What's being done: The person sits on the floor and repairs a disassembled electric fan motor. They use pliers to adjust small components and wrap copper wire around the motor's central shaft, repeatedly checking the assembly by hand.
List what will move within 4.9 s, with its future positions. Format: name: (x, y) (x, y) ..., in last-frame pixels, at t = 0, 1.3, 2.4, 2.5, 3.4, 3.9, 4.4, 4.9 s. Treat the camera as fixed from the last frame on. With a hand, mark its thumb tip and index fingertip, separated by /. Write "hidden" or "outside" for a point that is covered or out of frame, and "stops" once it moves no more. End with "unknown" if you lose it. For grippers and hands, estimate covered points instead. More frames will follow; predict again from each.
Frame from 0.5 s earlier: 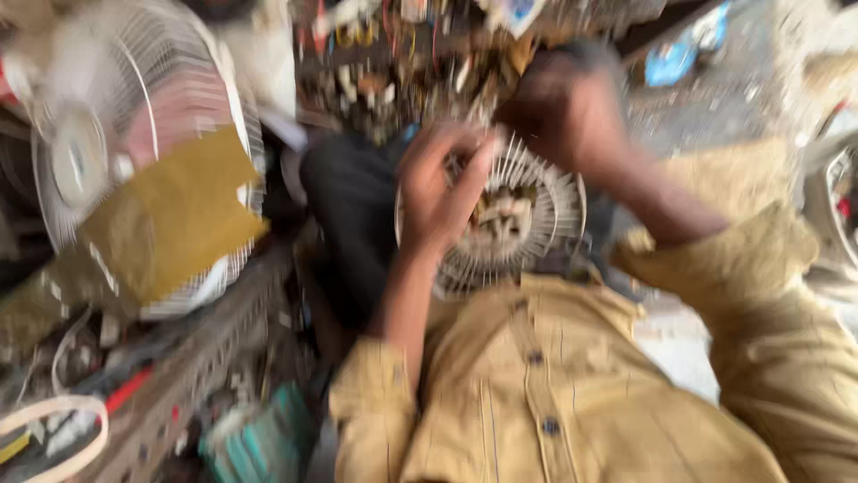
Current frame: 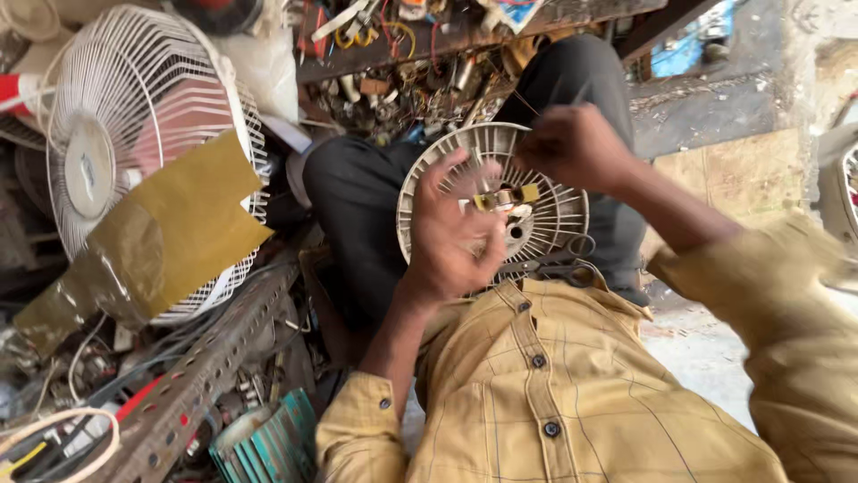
thin copper wire: (523, 107) hidden (487, 152) (486, 151) (499, 137) (559, 191) (515, 239) (515, 177)
fan motor with round white grille: (499, 209) (489, 215) (477, 208) (478, 207) (498, 214) stops
left hand: (502, 231)/(501, 215) (496, 225)/(480, 175) (462, 207)/(448, 174) (461, 208)/(452, 178) (495, 208)/(492, 194) (523, 226)/(517, 212) (493, 156)/(486, 149) (483, 204)/(449, 161)
right hand: (525, 155)/(530, 147) (493, 163)/(499, 159) (480, 145)/(486, 140) (481, 145)/(488, 140) (505, 137)/(510, 130) (545, 193)/(550, 186) (531, 242)/(542, 248) (511, 126)/(513, 120)

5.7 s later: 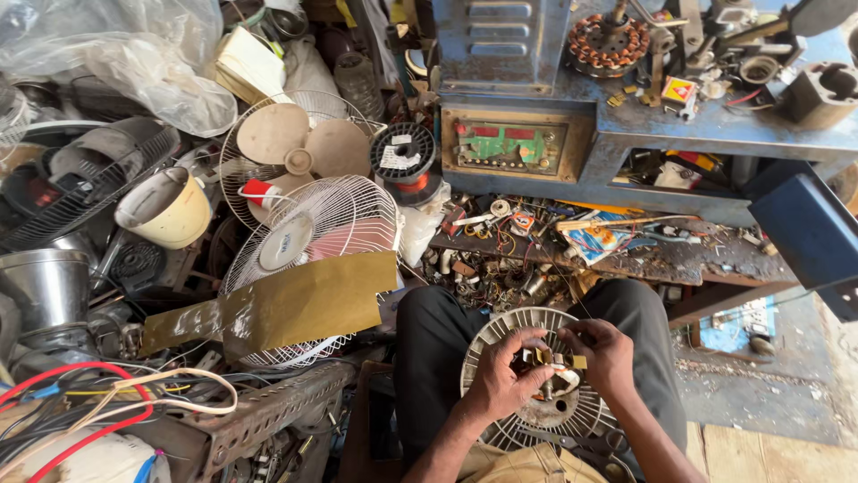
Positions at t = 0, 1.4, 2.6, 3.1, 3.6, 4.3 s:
thin copper wire: (576, 309) (571, 332) (549, 411) (555, 362) (561, 319) (568, 319)
left hand: (551, 371)/(543, 331) (567, 341)/(548, 335) (557, 347)/(556, 344) (568, 346)/(551, 341) (551, 348)/(550, 337) (572, 337)/(563, 329)
right hand: (559, 328)/(566, 323) (570, 323)/(570, 325) (572, 421)/(560, 419) (575, 334)/(569, 331) (572, 322)/(581, 320) (575, 326)/(579, 325)

